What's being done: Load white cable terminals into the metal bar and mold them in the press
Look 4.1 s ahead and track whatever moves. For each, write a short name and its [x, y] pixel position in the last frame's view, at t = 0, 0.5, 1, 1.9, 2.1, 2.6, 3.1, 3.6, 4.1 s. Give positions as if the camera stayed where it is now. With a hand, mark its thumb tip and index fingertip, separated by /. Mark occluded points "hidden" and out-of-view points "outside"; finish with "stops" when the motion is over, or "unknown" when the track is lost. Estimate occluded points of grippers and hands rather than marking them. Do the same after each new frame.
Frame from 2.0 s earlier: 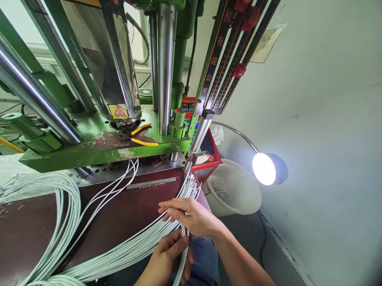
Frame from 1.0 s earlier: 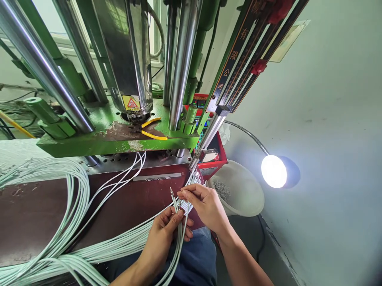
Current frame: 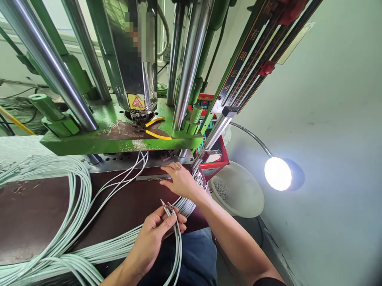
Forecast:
flat metal terminal bar: [159, 177] [184, 183] [194, 192] [189, 192] [186, 193] [187, 193] [188, 201] [184, 200] [188, 202]
bunch of four white cables: [178, 246] [180, 249] [186, 252] [184, 252] [183, 253] [181, 253] [185, 255] stops
left hand: [180, 215]/[181, 214] [187, 216]/[188, 220] [192, 214]/[193, 230] [192, 214]/[191, 230] [191, 214]/[191, 230] [191, 217]/[189, 232] [197, 219]/[192, 244] [199, 221]/[196, 234] [193, 215]/[190, 232]
right hand: [161, 184]/[161, 173] [182, 192]/[183, 189] [191, 207]/[193, 205] [190, 212]/[187, 203] [190, 212]/[185, 201] [186, 211]/[185, 205] [187, 202]/[176, 194] [187, 204]/[177, 193] [191, 205]/[180, 196]

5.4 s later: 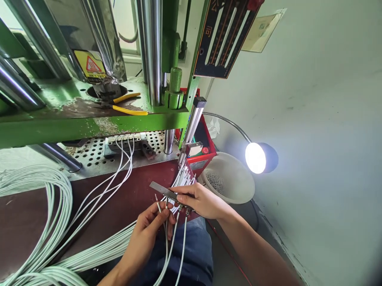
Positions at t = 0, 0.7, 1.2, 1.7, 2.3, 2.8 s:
left hand: [172, 210]/[174, 216] [171, 206]/[172, 224] [176, 208]/[170, 230] [155, 201]/[161, 205] [168, 208]/[168, 208] [167, 204]/[165, 221]

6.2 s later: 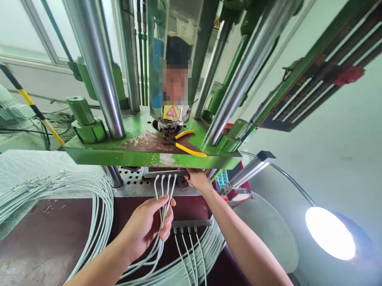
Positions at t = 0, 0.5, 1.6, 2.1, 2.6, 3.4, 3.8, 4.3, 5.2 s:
flat metal terminal bar: [191, 223] [191, 223] [191, 223] [191, 223] [184, 225] [211, 206] [213, 211] [216, 202] [208, 210]
flat metal terminal bar: [165, 172] [184, 201] [174, 191] [171, 194] [175, 194] stops
bunch of four white cables: [192, 261] [192, 261] [192, 261] [192, 261] [190, 273] [196, 259] [195, 262] [196, 252] [194, 258]
bunch of four white cables: [162, 222] [149, 232] hidden hidden hidden hidden hidden hidden hidden
left hand: [168, 193]/[173, 202] [168, 200]/[177, 209] unknown
right hand: [178, 170]/[179, 172] [188, 186]/[186, 194] [182, 196]/[183, 193] [183, 198]/[183, 194] [186, 228]/[187, 225] [217, 213]/[210, 207] [220, 217]/[210, 209] [222, 210]/[213, 202] [215, 216]/[203, 206]

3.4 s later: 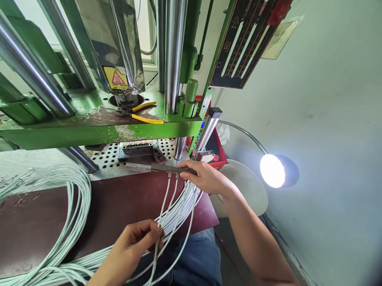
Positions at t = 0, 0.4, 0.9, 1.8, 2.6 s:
flat metal terminal bar: [174, 169] [171, 171] [174, 163] [167, 171] [158, 168]
left hand: [165, 225]/[159, 250] [177, 248]/[172, 255] [167, 246]/[165, 245] [174, 230]/[185, 244] [168, 225]/[172, 241]
right hand: [181, 175]/[177, 172] [180, 176]/[173, 172] [181, 170]/[176, 166] [175, 176]/[167, 170] [167, 172]/[160, 168]

